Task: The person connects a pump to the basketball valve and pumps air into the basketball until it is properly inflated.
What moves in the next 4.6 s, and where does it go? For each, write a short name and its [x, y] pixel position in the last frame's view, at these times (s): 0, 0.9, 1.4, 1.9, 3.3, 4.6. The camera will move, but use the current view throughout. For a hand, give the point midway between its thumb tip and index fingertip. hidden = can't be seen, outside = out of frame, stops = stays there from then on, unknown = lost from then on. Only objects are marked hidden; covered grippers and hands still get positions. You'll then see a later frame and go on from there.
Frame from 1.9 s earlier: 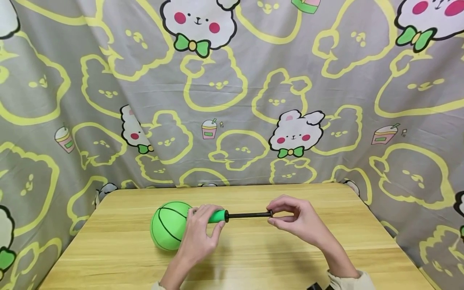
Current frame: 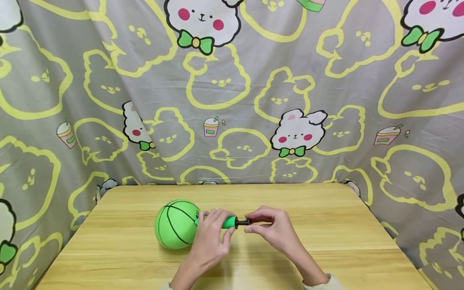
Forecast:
green hand pump with black plunger: [225, 222] [225, 220] [218, 215] stops
left hand: [236, 226] [235, 222] [228, 217] [227, 217] [232, 221] [229, 220]
right hand: [246, 225] [259, 221] [271, 214] [269, 215] [247, 220] [266, 220]

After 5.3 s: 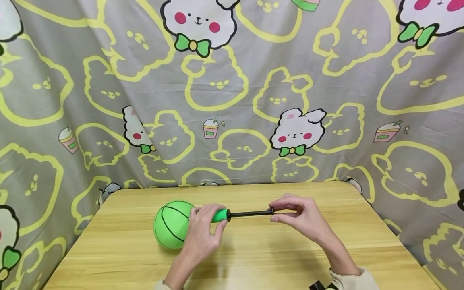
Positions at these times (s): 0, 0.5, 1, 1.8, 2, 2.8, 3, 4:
green hand pump with black plunger: [218, 216] [220, 217] [223, 219] [228, 221] [226, 220] [219, 215] [220, 216] [228, 222]
left hand: [228, 217] [229, 219] [232, 221] [238, 225] [235, 222] [228, 217] [229, 219] [237, 225]
right hand: [272, 214] [263, 216] [253, 219] [251, 224] [257, 221] [270, 215] [265, 216] [246, 225]

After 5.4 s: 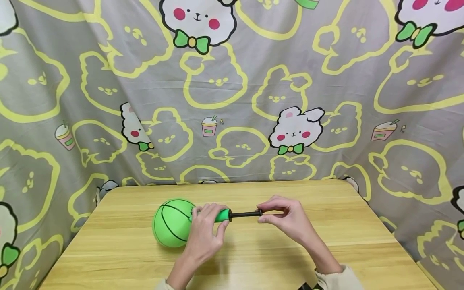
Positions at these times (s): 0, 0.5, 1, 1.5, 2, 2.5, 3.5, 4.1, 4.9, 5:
small green basketball: [174, 223] [177, 224] [178, 222] [174, 222] [174, 223] [178, 223] [192, 217] stops
green hand pump with black plunger: [220, 215] [225, 221] [224, 219] [217, 214] [219, 215] [226, 220] [237, 219] stops
left hand: [229, 218] [235, 223] [234, 221] [226, 216] [228, 217] [235, 222] [204, 216] stops
right hand: [259, 215] [244, 222] [253, 223] [272, 215] [261, 215] [245, 221] [250, 221] [223, 221] [215, 221] [214, 220]

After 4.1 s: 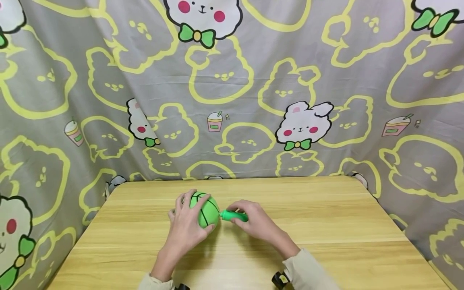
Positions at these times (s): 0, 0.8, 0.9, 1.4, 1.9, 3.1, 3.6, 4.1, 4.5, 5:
right hand: [229, 217] [221, 217] [220, 217] [221, 217] [220, 217] [225, 219] [222, 218] [222, 217] [222, 218] [226, 219]

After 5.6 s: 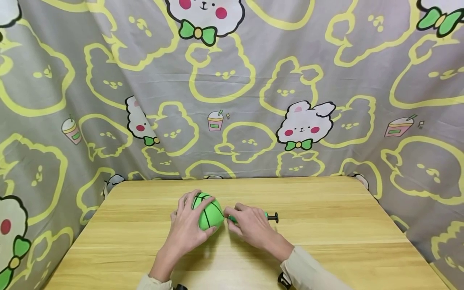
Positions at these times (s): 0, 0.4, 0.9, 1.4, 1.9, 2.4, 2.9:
small green basketball: [203, 213] [204, 214] [200, 212] [210, 212] [213, 212] [214, 214] hidden
green hand pump with black plunger: [252, 217] [253, 216] [280, 214] [278, 225] [277, 229] [277, 229] hidden
right hand: [227, 220] [229, 220] [255, 211] [266, 211] [269, 215] [271, 217] unknown

